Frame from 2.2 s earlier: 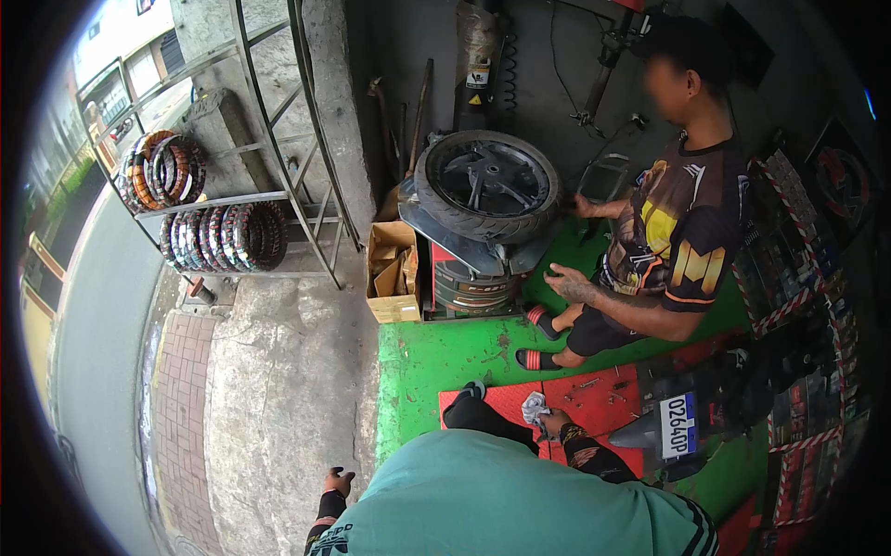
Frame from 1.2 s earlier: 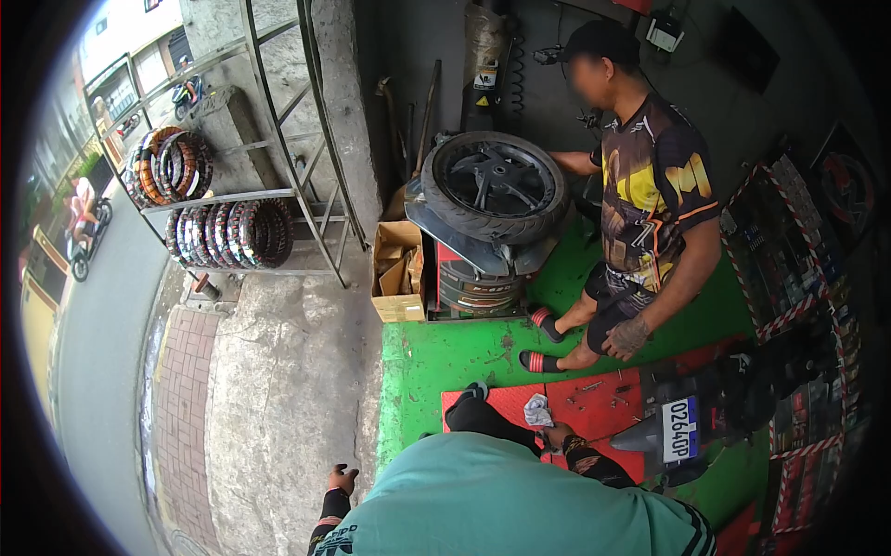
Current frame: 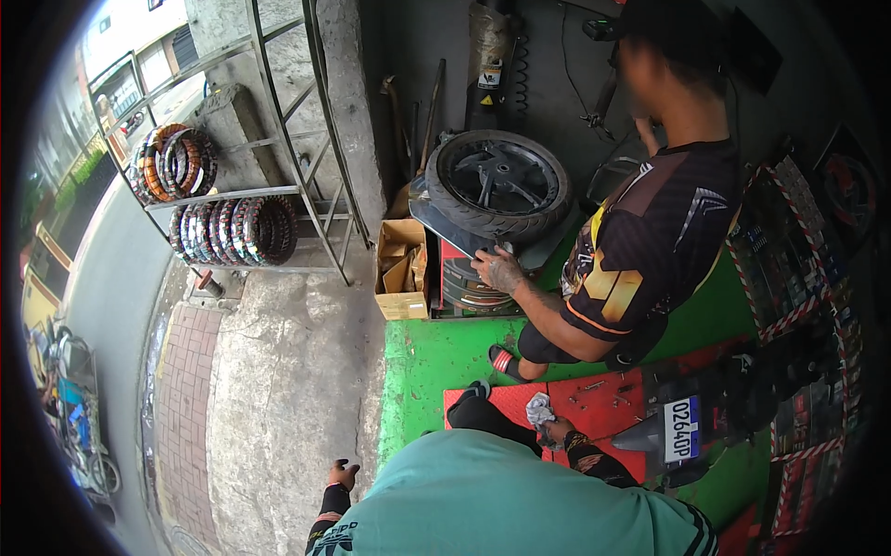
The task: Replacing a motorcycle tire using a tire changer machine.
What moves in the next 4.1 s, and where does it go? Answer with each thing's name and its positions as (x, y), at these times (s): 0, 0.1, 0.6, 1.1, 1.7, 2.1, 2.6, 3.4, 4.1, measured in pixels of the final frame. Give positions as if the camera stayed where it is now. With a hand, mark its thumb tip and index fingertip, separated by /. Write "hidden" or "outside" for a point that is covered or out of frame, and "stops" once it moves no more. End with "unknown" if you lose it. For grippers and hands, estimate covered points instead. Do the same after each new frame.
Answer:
grey-white crumpled plastic sheet: (544, 425) (543, 419) (424, 363) (398, 365) (395, 333) (390, 285) (392, 250) (426, 132) (487, 88)
left hand: (358, 467)/(346, 462) (358, 466)/(346, 460) (409, 381)/(404, 354) (354, 376)/(361, 379) (339, 337)/(333, 336) (388, 281)/(392, 269) (371, 225)/(381, 210) (401, 99)/(408, 99) (481, 78)/(500, 72)
right hand: (544, 421)/(547, 420) (542, 415)/(541, 413) (438, 348)/(428, 341) (447, 325)/(442, 321) (456, 320)/(465, 309) (403, 303)/(400, 267) (434, 273)/(441, 272) (449, 158)/(464, 156) (509, 293)/(515, 299)

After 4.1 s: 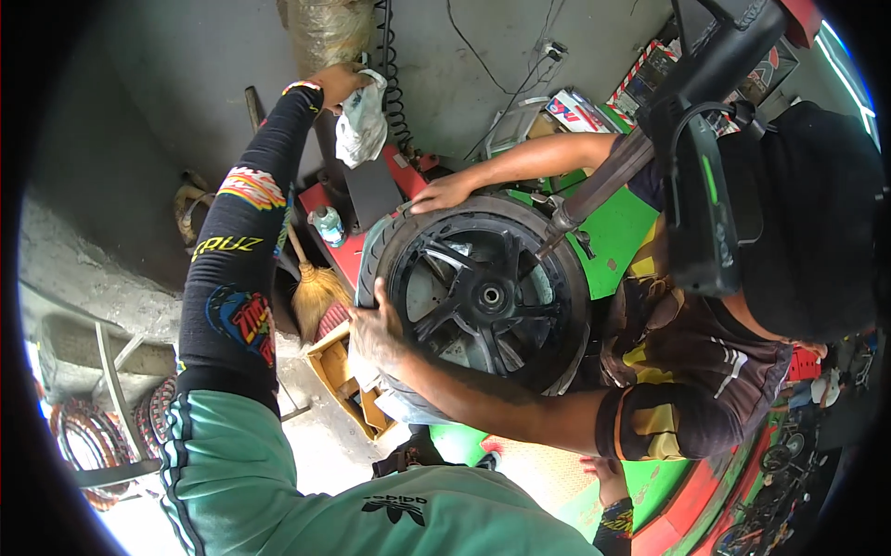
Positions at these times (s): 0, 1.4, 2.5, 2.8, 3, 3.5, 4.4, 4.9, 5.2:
grey-white crumpled plastic sheet: (362, 122) (563, 155) (462, 188) (462, 189) (465, 189) (467, 192) (472, 191) (483, 192) (475, 195)
left hand: (342, 106)/(374, 80) (564, 111)/(572, 121) (465, 186)/(458, 155) (464, 186)/(457, 157) (459, 186)/(456, 174) (463, 190)/(457, 185) (462, 193)/(461, 182) (480, 201)/(482, 188) (468, 197)/(470, 192)
right hand: (593, 461)/(590, 449) (574, 345)/(545, 327) (559, 514)/(548, 512) (559, 517)/(549, 514) (560, 517)/(550, 515) (558, 513)/(549, 513) (555, 511)/(548, 512) (546, 525)/(540, 526) (540, 530)/(537, 532)

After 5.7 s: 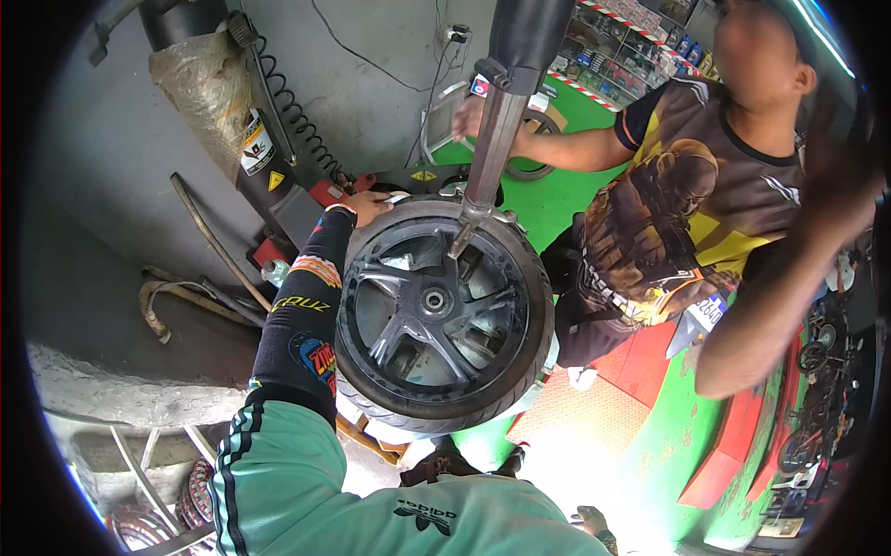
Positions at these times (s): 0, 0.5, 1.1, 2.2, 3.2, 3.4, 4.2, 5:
grey-white crumpled plastic sheet: (397, 197) (410, 193) (347, 267) (368, 525) (404, 525) (410, 533) (404, 534) (403, 536)
left hand: (396, 208)/(392, 195) (402, 195)/(403, 192) (344, 217)/(351, 219) (336, 514)/(331, 510) (385, 524)/(385, 523) (389, 533)/(388, 530) stops
right hand: (580, 508)/(578, 508) (565, 465)/(567, 456) (560, 433)/(559, 414) (617, 427)/(614, 414) (605, 443)/(606, 434) (597, 447)/(597, 440) stops

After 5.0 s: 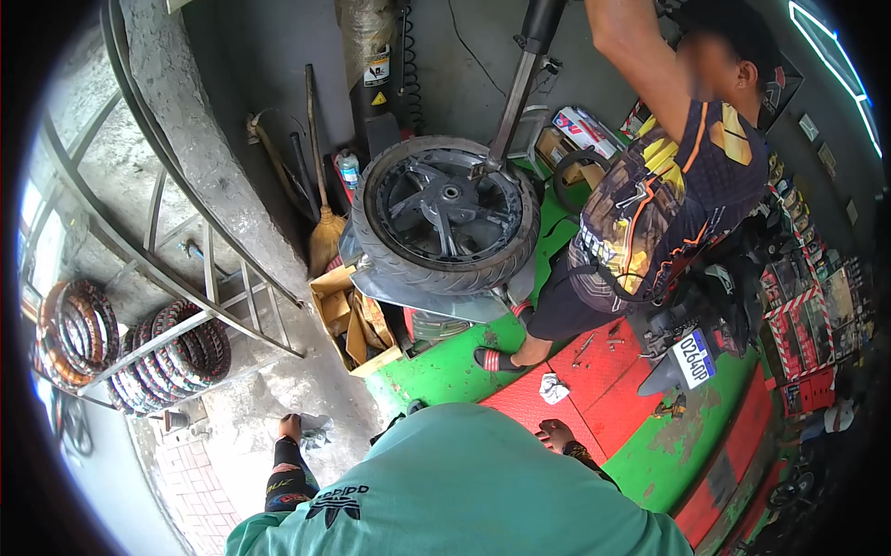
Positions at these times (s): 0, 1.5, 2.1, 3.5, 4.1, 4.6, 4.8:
grey-white crumpled plastic sheet: (315, 431) (312, 431) (340, 455) (368, 455) (372, 446) (369, 466) (360, 451)
left hand: (299, 419)/(299, 418) (294, 418)/(299, 420) (316, 442)/(317, 443) (345, 449)/(343, 451) (347, 450)/(346, 452) (345, 458)/(344, 459) (335, 446)/(334, 448)
right hand: (540, 425)/(540, 426) (493, 352)/(506, 320) (527, 250)/(537, 234) (573, 415)/(577, 410) (568, 398)/(569, 393) (566, 407)/(570, 403) (562, 403)/(566, 399)

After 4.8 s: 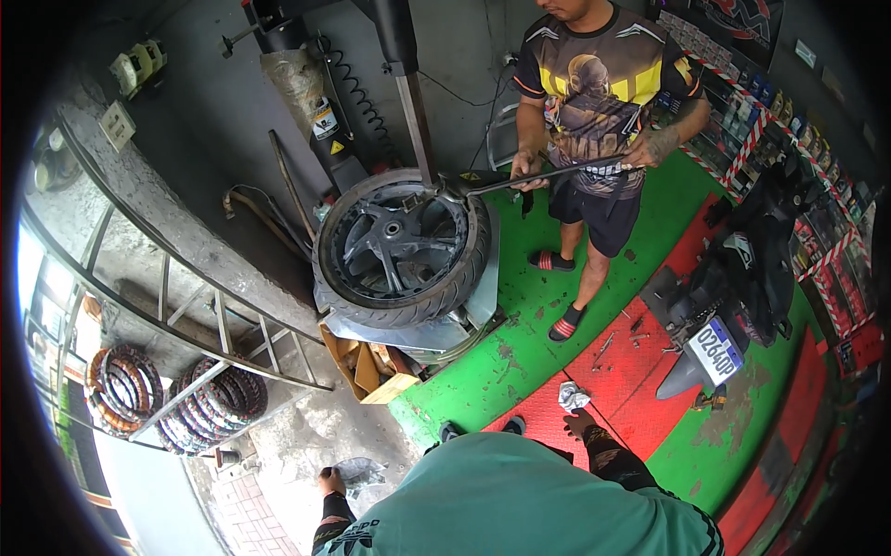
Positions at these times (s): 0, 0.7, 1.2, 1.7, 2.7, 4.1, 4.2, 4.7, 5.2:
grey-white crumpled plastic sheet: (359, 473) (323, 448) (345, 451) (370, 477) (382, 477) (374, 480) (375, 476) (380, 473) (368, 455)
left hand: (335, 468)/(336, 470) (307, 441)/(308, 442) (325, 447)/(326, 449) (347, 478)/(349, 480) (360, 474)/(362, 476) (351, 481)/(354, 484) (351, 478)/(353, 480) (355, 471)/(356, 473) (345, 456)/(346, 458)
right hand: (561, 419)/(570, 412) (535, 416)/(544, 410) (559, 400)/(565, 392) (577, 398)/(583, 390) (593, 394)/(596, 391) (521, 313)/(520, 289) (531, 330)/(531, 307) (598, 430)/(596, 438) (567, 378)/(565, 382)

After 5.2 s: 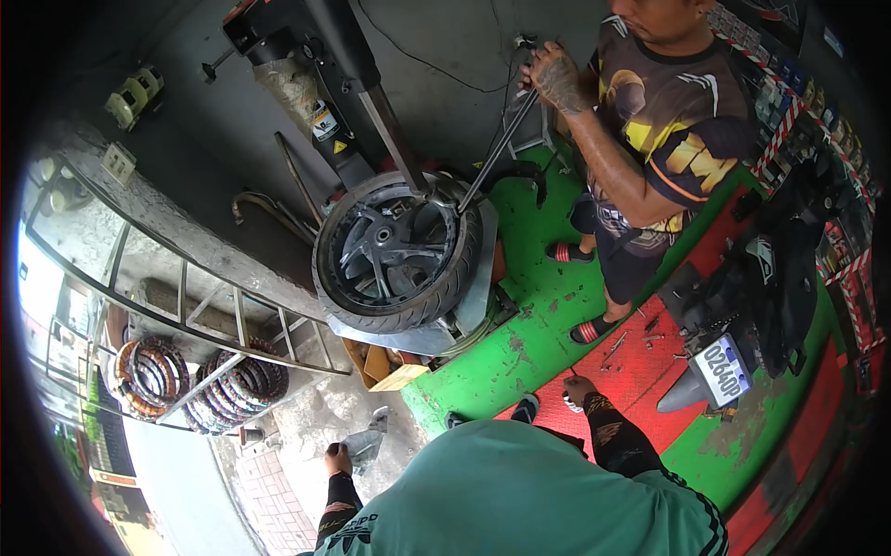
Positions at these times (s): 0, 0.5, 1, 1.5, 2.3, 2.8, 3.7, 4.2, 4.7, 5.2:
grey-white crumpled plastic sheet: (363, 445) (368, 456) (369, 443) (371, 455) (372, 456) (371, 451) (372, 453) (382, 456) (375, 466) (368, 453)
left hand: (342, 444)/(343, 446) (347, 449)/(349, 452) (348, 445)/(349, 448) (348, 447)/(349, 449) (350, 447)/(351, 449) (353, 449)/(354, 452) (354, 450)/(355, 452) (359, 456)/(361, 458) (356, 462)/(357, 463) (346, 452)/(348, 454)
right hand: (563, 384)/(561, 387) (576, 414)/(577, 417) (577, 399)/(577, 403) (575, 404)/(574, 409) (576, 409)/(574, 412) (574, 406)/(574, 411) (576, 406)/(574, 410) (584, 403)/(582, 406) (576, 399)/(577, 402) (575, 405)/(573, 409)

